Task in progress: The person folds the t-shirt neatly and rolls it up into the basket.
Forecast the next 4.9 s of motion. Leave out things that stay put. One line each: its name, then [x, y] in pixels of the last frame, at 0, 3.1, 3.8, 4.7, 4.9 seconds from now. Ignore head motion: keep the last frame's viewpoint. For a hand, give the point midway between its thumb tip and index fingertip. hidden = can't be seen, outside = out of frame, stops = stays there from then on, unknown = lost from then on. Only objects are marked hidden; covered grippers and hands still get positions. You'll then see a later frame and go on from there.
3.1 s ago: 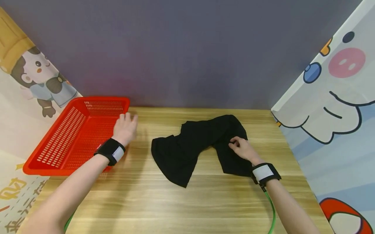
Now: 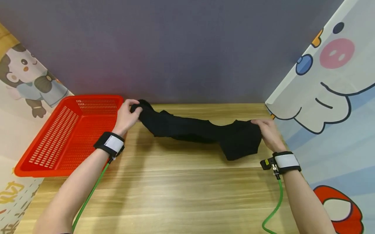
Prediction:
black t-shirt: [196, 129] [198, 145] [198, 144] [205, 153] [201, 151]
left hand: [141, 110] [152, 157] [235, 188] [204, 155] [176, 146]
right hand: [254, 122] [260, 161] [256, 160] [268, 179] [260, 177]

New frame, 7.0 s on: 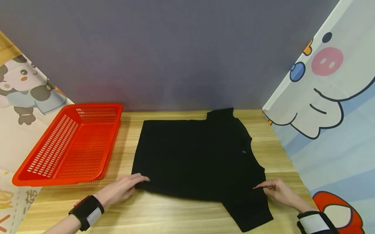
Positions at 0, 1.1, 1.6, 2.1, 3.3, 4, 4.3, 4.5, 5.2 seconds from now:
black t-shirt: [198, 161] [198, 160] [197, 155] [197, 154] stops
left hand: [142, 186] [139, 190] [134, 176] [138, 167] [138, 162] [136, 166] stops

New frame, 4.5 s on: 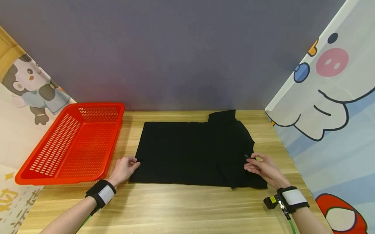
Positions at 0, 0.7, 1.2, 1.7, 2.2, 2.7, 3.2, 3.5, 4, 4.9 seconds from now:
left hand: [138, 165] [138, 166] [137, 166] [137, 171] [135, 179] [137, 160] [145, 139] [146, 135] [147, 130] [152, 131]
right hand: [251, 160] [245, 143] [257, 163] [259, 169] [263, 176] [259, 162] [249, 143] [246, 139] [247, 130] [242, 127]

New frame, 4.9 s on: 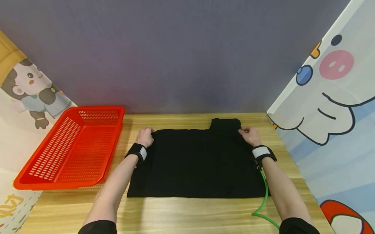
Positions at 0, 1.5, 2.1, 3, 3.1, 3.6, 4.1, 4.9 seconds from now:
black t-shirt: [199, 163] [199, 165] [198, 171] stops
left hand: [152, 134] [145, 143] [146, 152] [154, 151] stops
right hand: [244, 130] [253, 133] [254, 145] [240, 138] [239, 137] [238, 136] [233, 139] [239, 153]

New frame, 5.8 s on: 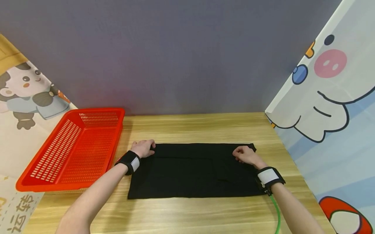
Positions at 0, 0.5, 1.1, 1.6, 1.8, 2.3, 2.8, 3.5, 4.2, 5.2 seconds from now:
black t-shirt: [198, 170] [198, 171] [198, 171] [197, 170] [197, 169] [197, 169] [197, 169] [191, 168] [188, 166] [188, 166]
left hand: [154, 151] [170, 153] [169, 159] [167, 161] [166, 161] [167, 164] [170, 167] [173, 171] [174, 172] unknown
right hand: [235, 156] [226, 162] [226, 163] [225, 159] [224, 158] [223, 158] [219, 154] [212, 147] [205, 142] [200, 140]

